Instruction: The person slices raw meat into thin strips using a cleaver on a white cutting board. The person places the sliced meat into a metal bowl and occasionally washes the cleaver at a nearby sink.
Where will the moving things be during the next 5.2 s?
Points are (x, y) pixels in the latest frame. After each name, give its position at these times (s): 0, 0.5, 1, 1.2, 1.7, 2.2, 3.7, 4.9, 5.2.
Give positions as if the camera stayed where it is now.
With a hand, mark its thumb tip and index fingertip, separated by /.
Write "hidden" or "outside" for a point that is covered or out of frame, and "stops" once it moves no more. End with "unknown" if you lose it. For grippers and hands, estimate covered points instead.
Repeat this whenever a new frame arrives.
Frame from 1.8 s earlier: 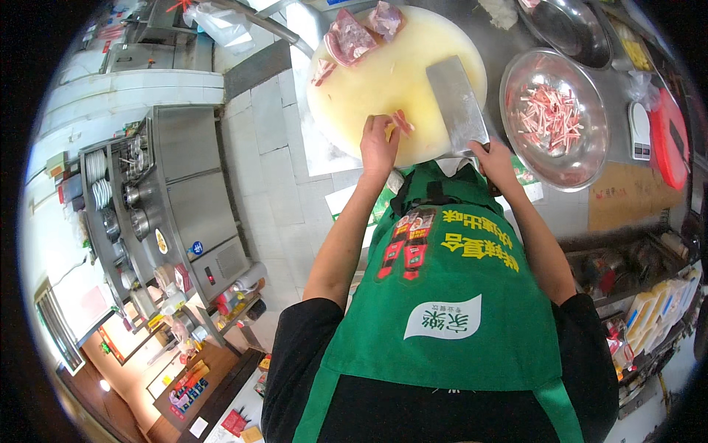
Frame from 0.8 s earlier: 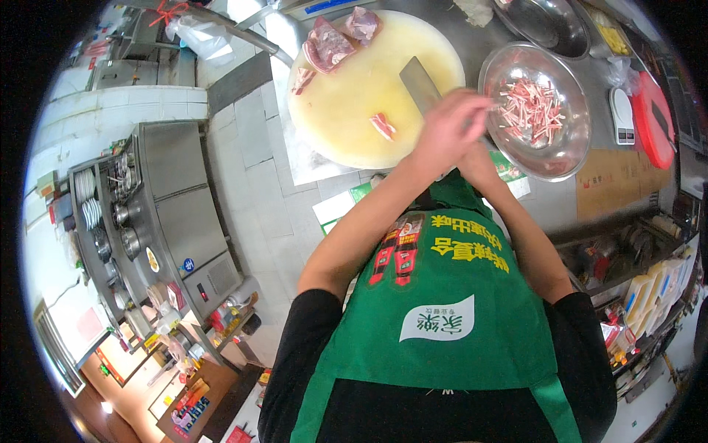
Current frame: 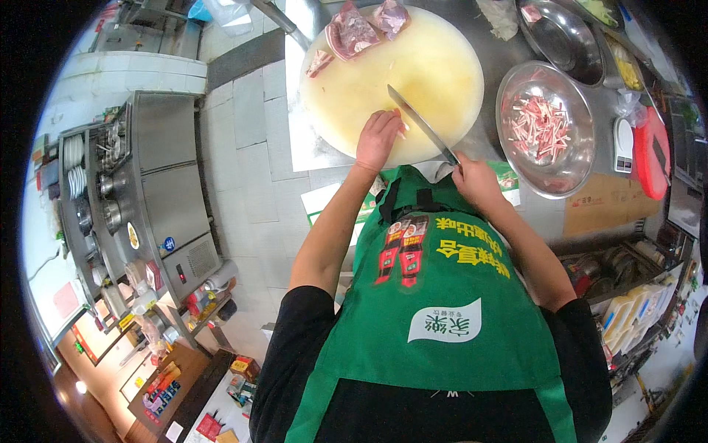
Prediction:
steel cleaver: (421, 123) (403, 112) (402, 117) (401, 117) (397, 114) (395, 109) (391, 113) (463, 134) (424, 115)
left hand: (398, 129)/(402, 123) (399, 126)/(402, 120) (397, 128)/(401, 118) (395, 127)/(400, 117) (393, 125)/(397, 119) (393, 126)/(395, 120) (386, 127)/(389, 120) (398, 83)/(398, 69) (405, 124)/(401, 102)
right hand: (456, 168)/(455, 158) (437, 155)/(439, 151) (437, 157)/(439, 154) (441, 159)/(443, 155) (437, 154)/(438, 152) (433, 149)/(434, 146) (423, 155)/(426, 154) (458, 171)/(463, 189) (421, 159)/(424, 168)

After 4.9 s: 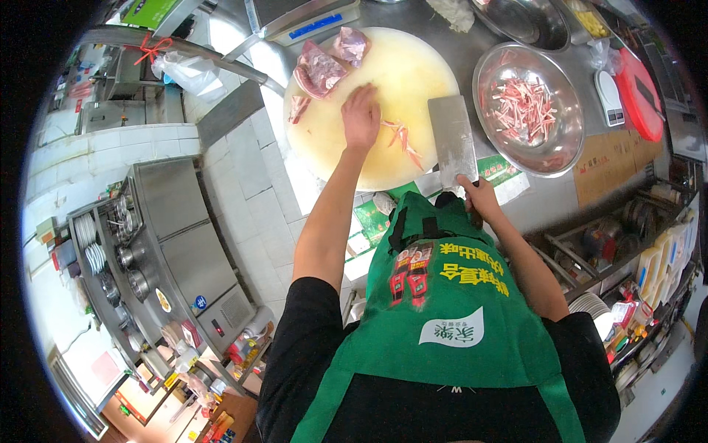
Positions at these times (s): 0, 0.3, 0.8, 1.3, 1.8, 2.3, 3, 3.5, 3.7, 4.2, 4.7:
steel cleaver: (452, 138) (411, 130) (484, 78) (534, 85) (425, 108) (432, 98) (424, 90) (394, 113) (396, 115) (383, 114) (400, 116)
large slab of pork: (319, 71) (319, 71) (319, 71) (319, 71) (325, 72) (335, 71) (378, 115) (372, 118) stops
left hand: (377, 106)/(374, 92) (395, 145)/(385, 125) (489, 106)/(486, 98) (374, 109)/(374, 99) (312, 67)/(298, 75) (315, 70)/(308, 77) (369, 134)/(353, 126) (330, 106)/(327, 105) (343, 85)/(345, 80) (336, 92)/(345, 94) (350, 92)/(360, 95)
right hand: (458, 176)/(467, 192) (419, 175)/(425, 181) (495, 162)/(496, 160) (541, 140)/(542, 138) (455, 150)/(458, 141) (453, 140)/(456, 132) (457, 125)/(459, 117) (445, 136)/(451, 131) (445, 135)/(450, 131) (427, 121)/(429, 119) (441, 135)/(447, 131)

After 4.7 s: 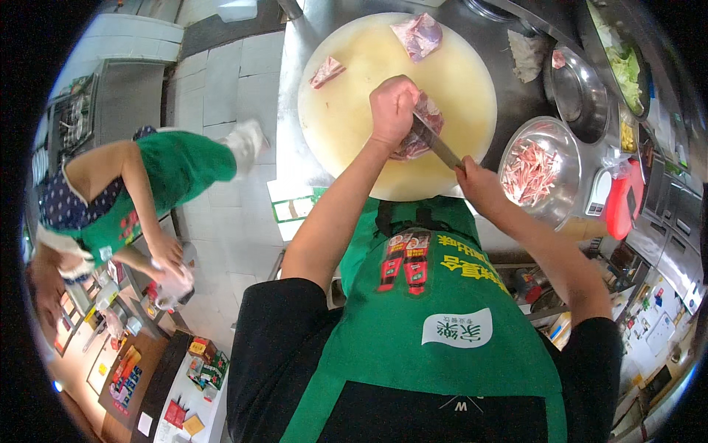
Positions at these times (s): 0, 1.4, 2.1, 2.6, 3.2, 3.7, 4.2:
steel cleaver: (431, 138) (415, 135) (401, 125) (387, 116) (381, 105) (396, 112) (375, 91)
large slab of pork: (418, 127) (418, 127) (418, 127) (418, 127) (393, 121) stops
left hand: (399, 90)/(407, 98) (391, 93)/(395, 97) (367, 84)/(373, 89) (364, 69)/(368, 75) (376, 138)/(362, 117) (378, 133)/(366, 112) (381, 127)/(366, 107)
right hand: (456, 171)/(463, 169) (437, 166)/(443, 164) (436, 165)/(442, 162) (415, 158)/(421, 154) (422, 151)/(421, 142) (430, 157)/(431, 152) (413, 134)/(416, 123)

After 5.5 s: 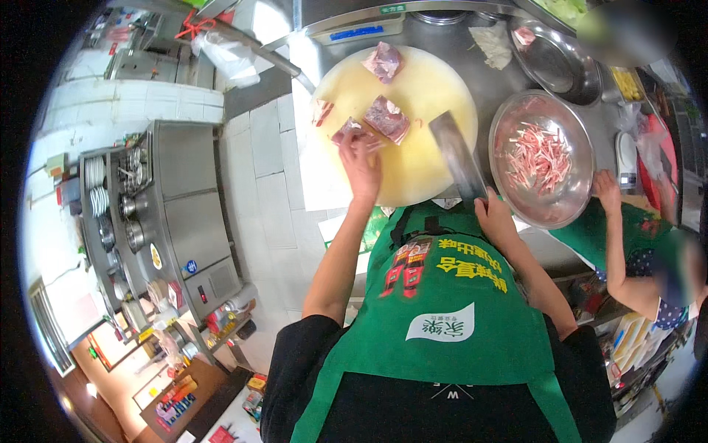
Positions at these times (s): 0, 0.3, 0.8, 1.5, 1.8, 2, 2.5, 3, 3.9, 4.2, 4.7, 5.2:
steel cleaver: (457, 155) (460, 132) (453, 131) (453, 132) (458, 132) (461, 130) (466, 130) (467, 129) (463, 124) stops
large slab of pork: (356, 136) (347, 120) (347, 120) (347, 120) (347, 120) (347, 120) (347, 120) (347, 120) (352, 140) (359, 145) (335, 106) (329, 115)
squarish block of pork: (387, 119) (380, 109) (401, 104) (382, 115) (391, 106) (405, 116) (351, 67) (334, 68) (336, 78) stops
left hand: (380, 152)/(370, 137) (406, 124)/(409, 112) (433, 113)/(439, 103) (403, 127)/(366, 107) (410, 123)/(390, 96) (416, 130)/(407, 102) (360, 77)/(349, 49) (343, 82)/(328, 51) (354, 147)/(346, 126) (355, 152)/(350, 135) (338, 112)/(329, 95) (405, 69)/(379, 47)
right hand: (476, 201)/(483, 195) (472, 173)/(478, 171) (465, 172)/(470, 169) (469, 172)/(477, 168) (473, 171)/(481, 167) (475, 171)/(482, 166) (475, 171)/(484, 166) (475, 170)/(486, 163) (475, 164)/(484, 157) (474, 163)/(483, 159) stops

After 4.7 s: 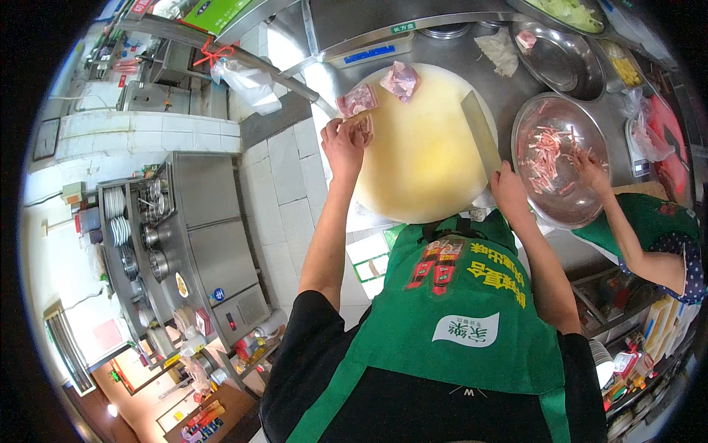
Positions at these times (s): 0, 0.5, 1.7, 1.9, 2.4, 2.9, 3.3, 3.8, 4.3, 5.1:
steel cleaver: (481, 134) (482, 135) (475, 131) (476, 130) (465, 156) (448, 166) (449, 174) (440, 165) (443, 170) (417, 150)
large slab of pork: (360, 128) (352, 142) stops
purplish wedge of pork: (399, 82) (408, 77) (432, 145) (420, 155) (419, 168) (418, 165) (417, 169) stops
left hand: (362, 134)/(351, 118) (420, 87)/(392, 68) (435, 159)/(428, 135) (419, 163)/(412, 143) (421, 187)/(418, 170) (428, 175)/(427, 166) stops
right hand: (496, 173)/(502, 168) (493, 176)/(500, 170) (492, 170)/(500, 166) (494, 170)/(500, 162) (488, 195)/(494, 194) (480, 200)/(481, 193) (484, 211)/(487, 207) (473, 198)/(476, 194) (479, 202)/(481, 198) (452, 179)/(456, 177)

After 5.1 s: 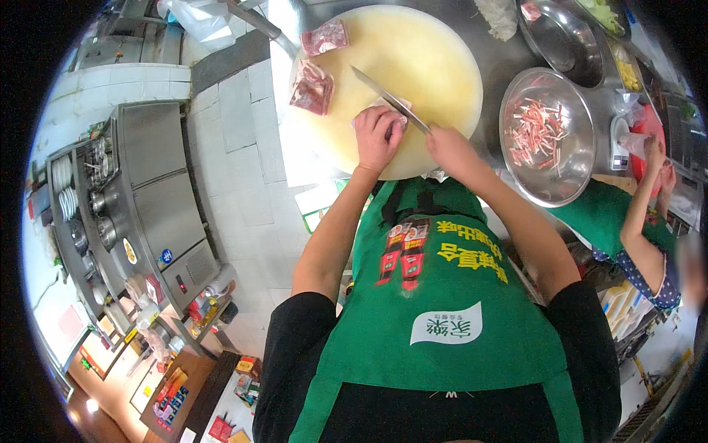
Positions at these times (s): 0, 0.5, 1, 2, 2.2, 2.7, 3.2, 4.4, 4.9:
steel cleaver: (389, 99) (417, 127) (403, 116) (384, 100) (388, 105) (403, 113) (420, 110) (407, 116) (397, 108)
left hand: (399, 124)/(397, 116) (398, 124)/(397, 118) (399, 123)/(398, 117) (399, 122)/(396, 116) (397, 122)/(393, 116) (397, 130)/(391, 117) (395, 130)/(380, 113) (398, 124)/(397, 116) (398, 125)/(396, 116)
right hand: (427, 135)/(430, 133) (456, 166)/(460, 162) (442, 154)/(444, 150) (432, 146)/(435, 142) (433, 143)/(436, 140) (440, 145)/(443, 145) (456, 150)/(457, 143) (457, 157)/(462, 153) (445, 143)/(450, 138)

